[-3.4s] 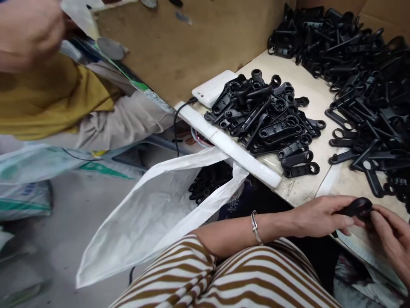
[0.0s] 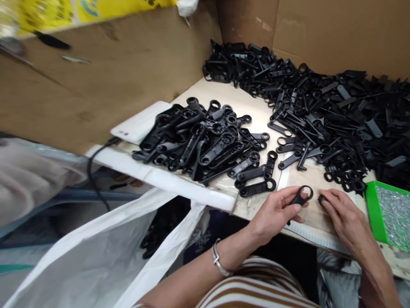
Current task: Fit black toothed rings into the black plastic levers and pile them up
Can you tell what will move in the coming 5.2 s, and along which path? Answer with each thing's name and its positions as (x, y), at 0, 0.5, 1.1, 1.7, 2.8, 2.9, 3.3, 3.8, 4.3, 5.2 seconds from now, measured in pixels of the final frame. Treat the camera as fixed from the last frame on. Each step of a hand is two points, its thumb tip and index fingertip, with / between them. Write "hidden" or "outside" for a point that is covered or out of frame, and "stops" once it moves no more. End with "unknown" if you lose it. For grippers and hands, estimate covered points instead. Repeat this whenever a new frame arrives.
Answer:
black plastic lever: (299, 201) (298, 201) (302, 203) (286, 184) hidden hidden hidden hidden hidden hidden
black toothed ring: (321, 199) (308, 194) (308, 197) (289, 183) hidden hidden hidden hidden hidden hidden
black plastic lever: (303, 157) (303, 157) (303, 157) (303, 157) (290, 195) (290, 196) (288, 195) (287, 195) (291, 197) (292, 205)
black toothed ring: hidden hidden hidden hidden (325, 177) (313, 184) (309, 189) (311, 189) (300, 188) (303, 202)
left hand: (311, 210)/(309, 192) (314, 210)/(317, 191) (306, 211)/(314, 198) (279, 193)/(290, 178) (306, 199)/(306, 188) (305, 201)/(306, 189) (303, 200)/(300, 181) (301, 199)/(298, 181) (307, 202)/(307, 182) (300, 208)/(304, 193)
right hand: (326, 201)/(320, 192) (308, 200)/(308, 190) (312, 205)/(307, 195) (310, 188)/(305, 182) (325, 182)/(318, 176) (316, 186)/(309, 181) (317, 187)/(306, 182) (317, 191)/(306, 178) (304, 194)/(300, 183) (303, 203)/(291, 210)

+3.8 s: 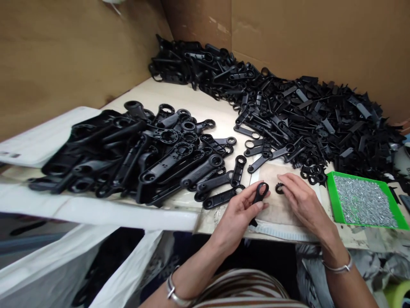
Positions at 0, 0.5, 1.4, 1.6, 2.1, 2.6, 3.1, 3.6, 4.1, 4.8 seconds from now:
black plastic lever: (258, 198) (261, 199) (264, 208) (263, 205) hidden hidden hidden hidden hidden hidden
black toothed ring: (280, 188) (267, 189) (271, 204) (268, 200) hidden hidden hidden hidden hidden hidden
black plastic lever: (259, 163) (259, 163) (259, 163) (259, 163) (259, 163) (260, 159) (273, 183) (280, 193) (280, 198) (260, 189)
black toothed ring: hidden hidden hidden hidden (305, 175) (281, 194) (292, 190) (302, 191) (288, 188) (264, 186)
left hand: (268, 201)/(265, 183) (273, 204)/(273, 182) (267, 211)/(272, 193) (263, 210)/(270, 192) (220, 166)/(226, 152) (257, 165)/(257, 164) (283, 189)/(275, 189) (290, 204)/(286, 179) (287, 210)/(291, 183) (254, 198)/(264, 180)
right hand: (285, 189)/(275, 178) (272, 195)/(267, 185) (270, 204)/(261, 214) (268, 201)/(261, 208) (309, 171)/(308, 166) (284, 198)/(275, 196) (292, 196)/(287, 182) (300, 195)/(300, 184) (287, 194)/(284, 184) (279, 177)/(274, 172)

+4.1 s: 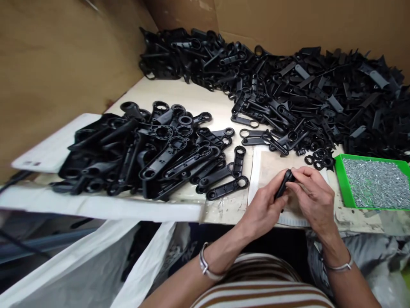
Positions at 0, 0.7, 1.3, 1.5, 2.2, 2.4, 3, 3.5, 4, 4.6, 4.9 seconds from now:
black plastic lever: (283, 186) (259, 178) hidden hidden hidden hidden hidden hidden hidden hidden hidden
black toothed ring: (290, 175) (263, 174) hidden hidden hidden hidden hidden hidden hidden hidden hidden
black plastic lever: hidden hidden (266, 183) (268, 184) (268, 193) (267, 191) (268, 192) (271, 191) (273, 197) (265, 190) hidden
black toothed ring: hidden hidden hidden hidden (294, 183) (295, 184) (275, 181) (276, 185) (277, 191) (268, 187) hidden
left hand: (290, 197)/(293, 169) (253, 187)/(262, 168) (270, 182)/(269, 167) (280, 183)/(277, 177) (281, 194)/(278, 182) (280, 193)/(277, 179) (279, 197)/(284, 174) (274, 200)/(277, 178) (275, 207)/(277, 183) (257, 200)/(267, 177) (218, 162)/(226, 142)
right hand: (290, 182)/(286, 171) (280, 164)/(276, 160) (272, 195)/(265, 197) (305, 174)/(299, 170) (301, 179)/(294, 178) (297, 185)/(290, 178) (275, 187)/(271, 177) (277, 192)/(271, 179) (275, 202)/(274, 189) (275, 189)/(267, 187) (296, 151)/(288, 148)

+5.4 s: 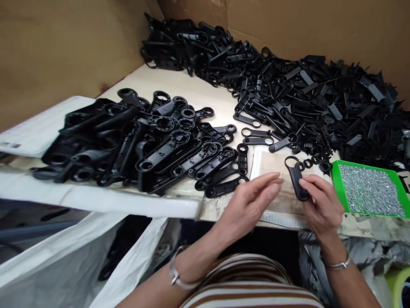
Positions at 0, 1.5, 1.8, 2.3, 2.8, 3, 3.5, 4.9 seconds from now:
black plastic lever: (297, 179) (273, 190) (275, 189) hidden hidden hidden hidden hidden
black plastic lever: (281, 144) (281, 144) (281, 144) (281, 144) (278, 140) (280, 138) (277, 175) hidden
black toothed ring: hidden hidden hidden (308, 163) (303, 176) (299, 176) (297, 174) hidden
left hand: (282, 186)/(285, 181) (280, 197)/(285, 190) (276, 197)/(282, 181) (204, 154)/(214, 137) (283, 149)/(284, 145) (286, 144)/(289, 140) (283, 183)/(290, 162) (194, 150)/(195, 126)
right hand: (305, 190)/(299, 181) (287, 193)/(279, 182) (276, 190)/(271, 204) (307, 165)/(302, 159) (309, 175)/(301, 169) (299, 182)/(296, 173) (295, 180)/(298, 168) (258, 145)/(254, 130)

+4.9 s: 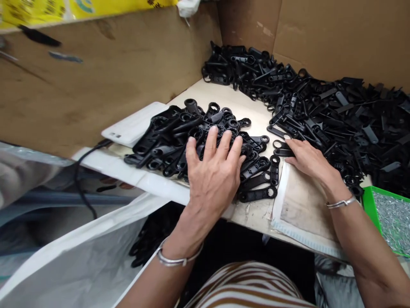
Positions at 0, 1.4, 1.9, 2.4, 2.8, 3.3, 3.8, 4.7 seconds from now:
black plastic lever: (284, 153) hidden (315, 186) (313, 197) (313, 200) (305, 215) hidden hidden
black toothed ring: hidden hidden (354, 185) (345, 194) (325, 193) (317, 214) hidden hidden
black plastic lever: (282, 145) (315, 189) (324, 187) (324, 187) (324, 187) (324, 187) (321, 185) (308, 197)
left hand: (241, 157)/(245, 137) (316, 206)/(324, 202) (319, 194)/(324, 191) (326, 212)/(332, 191) (325, 217)/(336, 194) (320, 221)/(322, 214) (272, 173)/(274, 152) (317, 196)/(315, 185)
right hand: (287, 157)/(285, 143) (333, 217)/(320, 209) (356, 192)/(351, 190) (346, 200)/(344, 187) (327, 203)/(322, 190) (324, 216)/(316, 201) (331, 188)/(327, 178) (324, 172)/(322, 163)

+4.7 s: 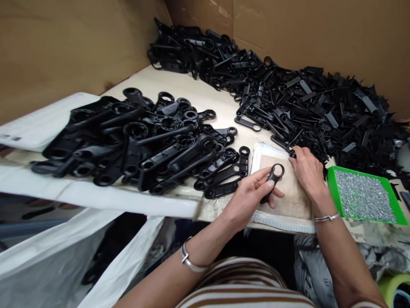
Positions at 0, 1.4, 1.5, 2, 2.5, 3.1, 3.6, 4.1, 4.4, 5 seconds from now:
black plastic lever: (271, 182) (276, 188) (276, 190) hidden hidden hidden hidden hidden hidden hidden
black toothed ring: (293, 154) (282, 185) (282, 187) hidden hidden hidden hidden hidden hidden hidden
black plastic lever: hidden hidden hidden hidden (284, 143) (291, 210) (268, 188) (267, 190) (267, 189) (270, 192)
black toothed ring: hidden hidden hidden hidden hidden (300, 229) (282, 178) (282, 182) (283, 182) (275, 181)
left hand: (280, 180)/(282, 171) (275, 193)/(283, 181) (276, 195)/(283, 181) (213, 157)/(225, 135) (209, 146)/(211, 126) (281, 207)/(295, 198) (284, 200)/(289, 173) (281, 198)/(288, 180) (280, 196)/(285, 178) (276, 200)/(285, 182)
right hand: (294, 159)/(293, 150) (281, 190)/(275, 176) (279, 190)/(274, 179) (305, 152)/(303, 144) (288, 145)/(285, 143) (304, 233)/(292, 227) (281, 185)/(279, 182) (279, 189)/(282, 178) (283, 191)/(280, 177) (278, 191)/(271, 176)

